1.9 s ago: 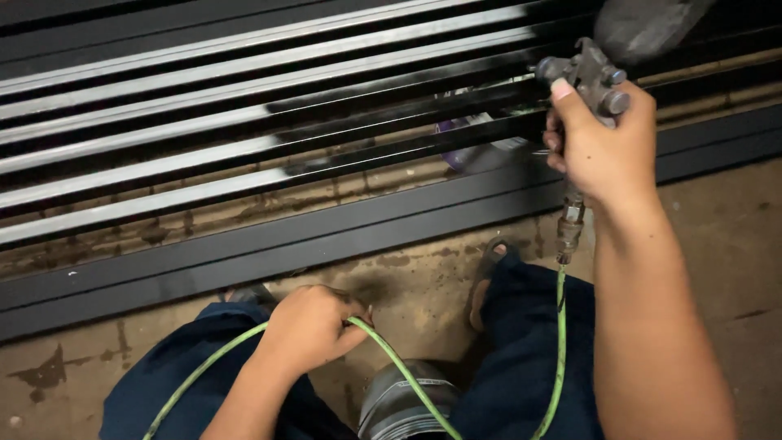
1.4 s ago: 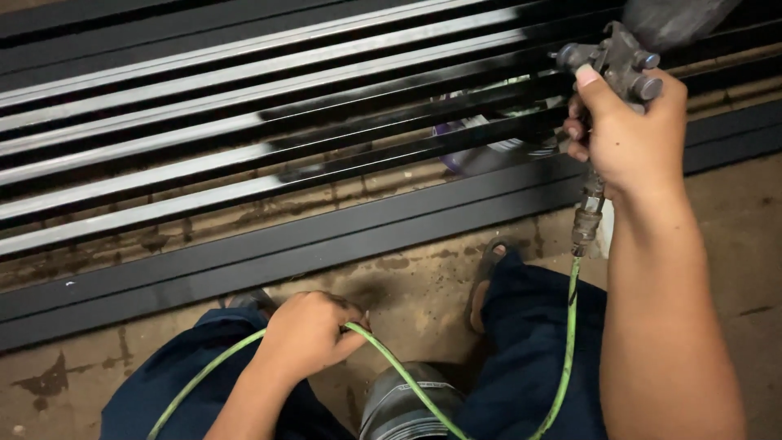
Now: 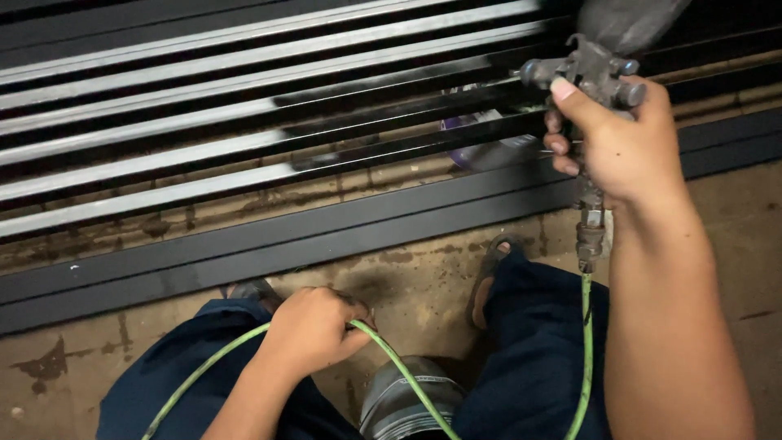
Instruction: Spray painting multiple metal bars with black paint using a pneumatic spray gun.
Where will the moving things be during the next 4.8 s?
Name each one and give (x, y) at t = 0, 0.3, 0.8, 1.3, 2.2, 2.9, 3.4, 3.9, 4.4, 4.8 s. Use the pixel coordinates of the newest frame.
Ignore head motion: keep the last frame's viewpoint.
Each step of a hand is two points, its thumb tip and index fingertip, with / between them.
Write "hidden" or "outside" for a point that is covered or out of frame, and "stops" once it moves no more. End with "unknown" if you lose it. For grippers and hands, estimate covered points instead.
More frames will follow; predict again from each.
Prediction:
metal spray gun with paint cup: (596, 73) (561, 73) (520, 81) (579, 62) (486, 77) (407, 88) (364, 99) (416, 91) (535, 92) (659, 85)
green air hose: (373, 334) (371, 335) (370, 336) (371, 334) (368, 338) (359, 345) (358, 346) (362, 346) stops
left hand: (361, 331)/(361, 332) (358, 333)/(366, 333) (361, 335)/(365, 331) (357, 335)/(365, 331) (360, 337)/(361, 336) (356, 343)/(351, 344) (353, 346)/(334, 352) (357, 345)/(332, 351) (363, 347)/(354, 349) (368, 339)/(352, 356)
right hand: (556, 82)/(570, 104) (524, 85)/(535, 112) (486, 95)/(498, 121) (543, 73)/(553, 90) (456, 89)/(467, 117) (381, 105)/(387, 120) (338, 122)/(344, 137) (390, 109)/(399, 123) (508, 95)/(505, 103) (631, 83)/(617, 95)

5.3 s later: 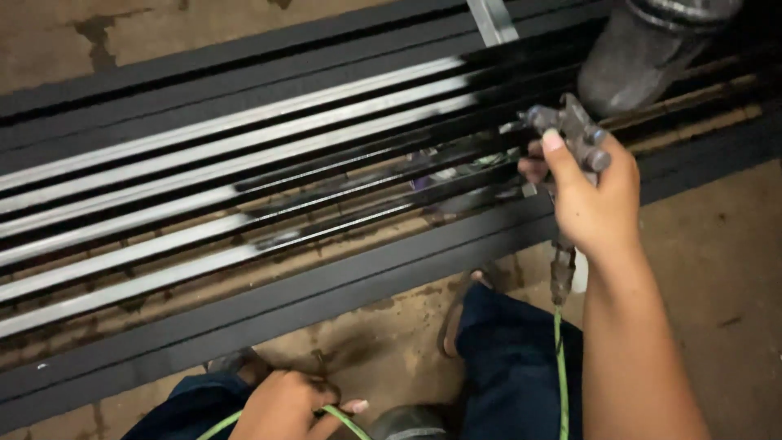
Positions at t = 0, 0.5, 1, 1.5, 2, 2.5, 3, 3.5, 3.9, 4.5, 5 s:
metal spray gun with paint cup: (578, 130) (597, 145) (570, 128) (527, 143) (459, 157) (385, 168) (325, 180) (288, 186) (319, 176) (386, 158) (453, 140)
green air hose: (342, 418) (346, 416) (345, 409) (348, 416) (344, 421) (339, 427) (332, 430) (333, 430) (339, 428) (359, 421) (373, 414)
left hand: (365, 409)/(314, 428) (372, 412)/(323, 432) (367, 401)/(325, 428) (369, 407)/(331, 433) (364, 413)/(319, 439) (359, 418)/outside (350, 422)/outside (348, 422)/(330, 428) (355, 420)/(325, 436) (375, 413)/(338, 432) (388, 405)/(347, 421)
right hand: (551, 135)/(548, 133) (563, 151)/(562, 185) (538, 134)/(541, 163) (498, 152)/(502, 186) (434, 168)/(446, 206) (365, 185)/(380, 210) (306, 198)/(321, 219) (269, 206)/(286, 223) (299, 194)/(314, 210) (365, 175)/(378, 199) (428, 154)/(435, 177)

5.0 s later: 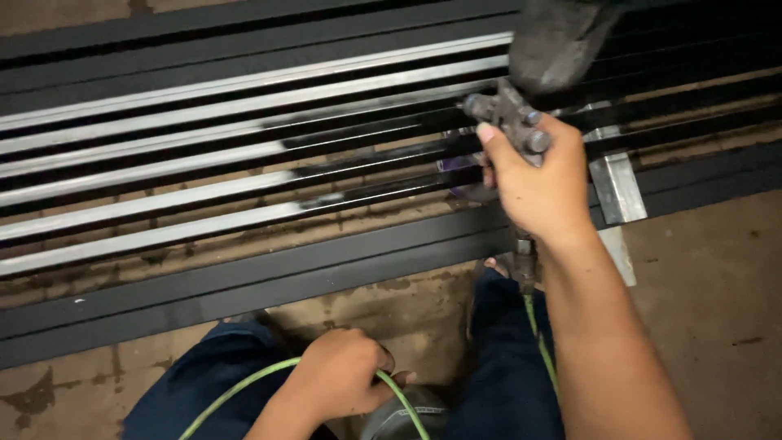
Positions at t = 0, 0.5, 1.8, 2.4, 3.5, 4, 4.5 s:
metal spray gun with paint cup: (516, 115) (583, 106) (537, 104) (464, 112) (369, 130) (340, 137) (372, 125)
green air hose: (393, 385) (394, 384) (383, 385) (373, 389) (366, 395) (369, 396) (373, 395)
left hand: (410, 379)/(367, 390) (410, 379)/(365, 391) (397, 378)/(360, 390) (386, 381)/(350, 393) (380, 390)/(365, 393) (383, 390)/(361, 398) (388, 389)/(356, 397)
right hand: (486, 128)/(491, 152) (549, 112)/(550, 130) (505, 113)/(512, 151) (438, 126)/(445, 155) (347, 145)/(356, 164) (317, 152)/(332, 174) (349, 141)/(361, 163)

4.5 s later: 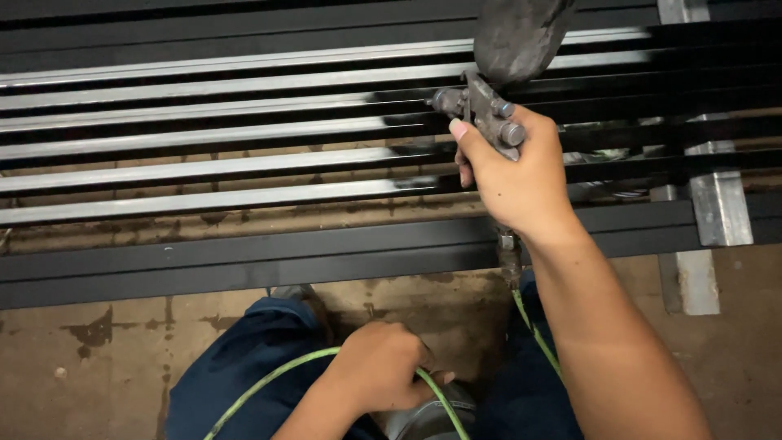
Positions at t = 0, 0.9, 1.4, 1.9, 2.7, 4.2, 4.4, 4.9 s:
metal spray gun with paint cup: (486, 109) (620, 101) (697, 107) (759, 109) (778, 77) (733, 78) (717, 79) (678, 78)
green air hose: (431, 381) (449, 371) (453, 370) (447, 367) (440, 363) stops
left hand: (447, 378)/(413, 381) (461, 366)/(427, 373) (463, 370)/(425, 369) (459, 370)/(439, 372) (443, 369)/(422, 373) (436, 367)/(442, 368) (436, 367)/(443, 369) (440, 369)/(405, 369)
right hand: (457, 122)/(468, 146) (583, 113)/(585, 140) (654, 116)/(655, 144) (736, 104)/(711, 106) (737, 73)/(723, 100) (695, 76)/(689, 108) (680, 79)/(675, 105) (643, 81)/(638, 108)

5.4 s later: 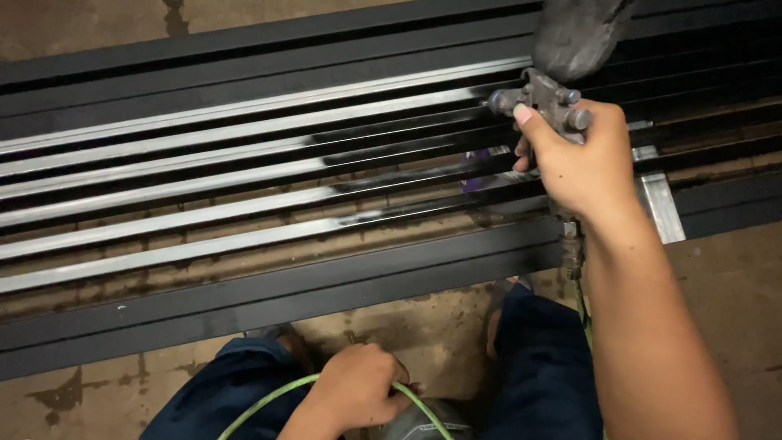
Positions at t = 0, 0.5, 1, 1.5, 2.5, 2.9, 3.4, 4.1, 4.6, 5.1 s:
metal spray gun with paint cup: (549, 101) (488, 104) (429, 113) (386, 118) (468, 109) (515, 107) (587, 95) (617, 84) (581, 86) (532, 92)
green air hose: (411, 394) (409, 391) (398, 399) (393, 403) (406, 404) (415, 402) stops
left hand: (411, 396)/(405, 396) (405, 399)/(398, 393) (389, 406)/(395, 389) (385, 411)/(386, 398) (396, 408)/(396, 396) (406, 405)/(403, 399) (411, 402)/(397, 408) (415, 402)/(409, 397) (402, 405)/(409, 396) (401, 406)/(407, 393)
right hand: (523, 108)/(526, 141) (466, 114)/(474, 146) (408, 126)/(412, 149) (364, 129)/(371, 155) (444, 115)/(451, 141) (489, 112)/(491, 136) (556, 97)/(559, 124) (588, 85)/(583, 105) (549, 88)/(550, 111) (505, 97)/(510, 120)

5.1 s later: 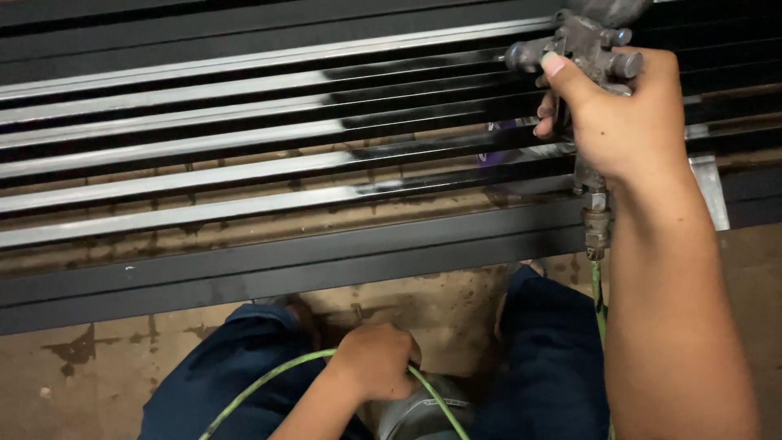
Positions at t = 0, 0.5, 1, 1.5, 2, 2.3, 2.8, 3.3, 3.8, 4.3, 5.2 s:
metal spray gun with paint cup: (584, 50) (526, 57) (471, 63) (519, 62) (612, 62) (688, 62) (714, 73) (651, 94) (723, 42) (733, 42) (618, 47)
left hand: (409, 381)/(415, 369) (398, 385)/(412, 371) (400, 389)/(408, 375) (398, 386)/(413, 374) (415, 387)/(420, 372) (425, 385)/(416, 376) (419, 384)/(415, 378) (419, 387)/(413, 381) (419, 385)/(394, 376) (419, 382)/(410, 375) (413, 384)/(407, 372)
right hand: (551, 56)/(554, 83) (493, 64)/(499, 95) (437, 72)/(443, 98) (488, 69)/(490, 100) (575, 67)/(580, 95) (647, 61)/(646, 85) (670, 77)/(662, 94) (604, 103)/(607, 144) (678, 44)/(682, 65) (688, 42)/(683, 74) (577, 54)/(581, 96)

